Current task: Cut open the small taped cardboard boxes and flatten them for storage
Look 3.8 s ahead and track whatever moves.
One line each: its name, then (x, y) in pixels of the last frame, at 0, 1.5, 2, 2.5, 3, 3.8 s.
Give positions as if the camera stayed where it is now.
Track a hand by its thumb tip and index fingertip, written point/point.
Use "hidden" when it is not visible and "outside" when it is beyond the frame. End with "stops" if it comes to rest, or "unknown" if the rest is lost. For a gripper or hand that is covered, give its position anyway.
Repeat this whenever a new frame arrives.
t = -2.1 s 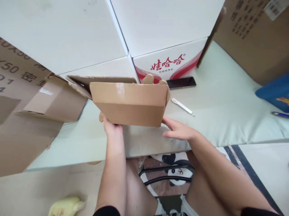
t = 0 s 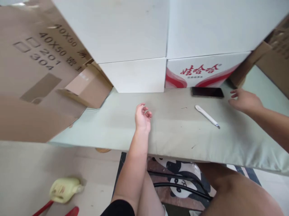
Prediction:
small brown cardboard box: (89, 86) (114, 106) (166, 117) (166, 112) (160, 113) (159, 118)
left hand: (143, 105)/(142, 105) (50, 133)/(58, 137) (147, 111)/(150, 102) (160, 108)/(154, 109) (146, 112)/(135, 100) (140, 101)/(136, 101)
right hand: (226, 98)/(228, 95) (117, 116)/(120, 117) (189, 130)/(184, 138) (188, 132)/(191, 136) (180, 126)/(175, 124) (174, 132)/(167, 127)

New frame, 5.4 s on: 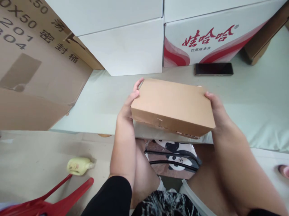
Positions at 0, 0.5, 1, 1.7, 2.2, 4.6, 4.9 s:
small brown cardboard box: (173, 107) (165, 97) (173, 105) (183, 106) (187, 109) (186, 104) (186, 102)
white utility knife: (211, 98) (211, 98) (211, 99) (211, 99) (238, 100) hidden hidden

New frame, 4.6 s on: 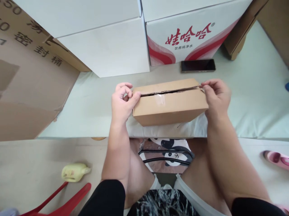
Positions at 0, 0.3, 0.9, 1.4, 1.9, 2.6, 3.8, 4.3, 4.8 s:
small brown cardboard box: (169, 102) (168, 100) (165, 107) (172, 98) (151, 94) (156, 94) (178, 74) (175, 69) (169, 92)
left hand: (140, 93)/(129, 99) (137, 90)/(134, 95) (147, 117)/(149, 111) (148, 125)/(136, 105) (119, 90)/(124, 89) (118, 86)/(126, 88) (146, 107)/(157, 97) (141, 92)/(131, 85) (126, 104)/(122, 94)

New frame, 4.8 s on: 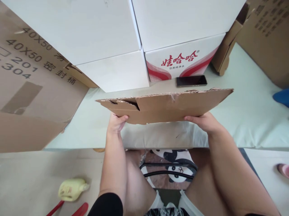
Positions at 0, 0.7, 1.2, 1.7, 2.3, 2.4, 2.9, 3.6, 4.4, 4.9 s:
small brown cardboard box: (165, 106) outside (257, 46) (248, 44) (242, 50) stops
small brown cardboard box: (84, 77) (84, 77) (84, 77) (84, 77) (84, 77) (84, 77) (84, 77) (84, 77) (79, 93) (130, 120)
left hand: (129, 116)/(125, 107) (136, 101)/(133, 99) (234, 103)/(224, 96) (245, 62)/(239, 65) (192, 87)/(180, 98) (170, 93)/(161, 106) (113, 109)/(117, 114) (87, 124)/(86, 127) (62, 137)/(66, 139) (64, 124)/(71, 124)
right hand: (182, 118)/(183, 112) (261, 86)/(264, 72) (235, 87)/(240, 75) (236, 89)/(238, 79) (229, 90)/(228, 83) (220, 92)/(219, 86) (162, 111)/(161, 106) (78, 91)/(75, 88) (79, 94)/(80, 94) (135, 123)/(124, 127)

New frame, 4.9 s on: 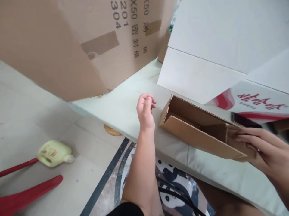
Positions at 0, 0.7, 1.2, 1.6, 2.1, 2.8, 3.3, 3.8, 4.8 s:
small brown cardboard box: (203, 129) (236, 131) (243, 134) (239, 132) (224, 131) (227, 148) (242, 134) (226, 138) (247, 143)
white utility knife: (251, 151) (251, 151) (251, 151) (251, 151) (251, 151) (251, 151) (251, 151) (272, 152) outside
left hand: (150, 96)/(152, 100) (209, 115)/(213, 111) (221, 122)/(221, 113) (222, 121)/(211, 109) (214, 120)/(199, 97) (217, 129)/(205, 114) unknown
right hand: (240, 143)/(228, 141) (265, 150)/(267, 128) (255, 153)/(267, 131) (286, 151)/(243, 134) (245, 142)/(252, 129) (258, 140)/(237, 136) (275, 161)/(277, 128) (260, 146)/(253, 135) outside

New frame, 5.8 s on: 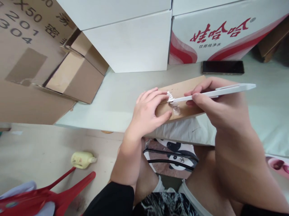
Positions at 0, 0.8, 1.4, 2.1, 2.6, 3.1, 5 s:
small brown cardboard box: (181, 100) (181, 101) (184, 100) (178, 104) (181, 105) (194, 101) (170, 83)
white utility knife: (214, 93) (209, 96) (253, 82) hidden hidden hidden (223, 92)
left hand: (171, 112)/(171, 101) (170, 111)/(169, 100) (167, 110)/(167, 100) (149, 103)/(153, 101) (165, 130)/(164, 110) (167, 138)/(152, 104) (153, 99)/(140, 78)
right hand: (189, 96)/(192, 98) (187, 99)/(190, 101) (270, 84)/(273, 92) (222, 90)/(203, 88) (218, 97)/(201, 101) (276, 83)/(242, 91) (198, 93)/(200, 97)

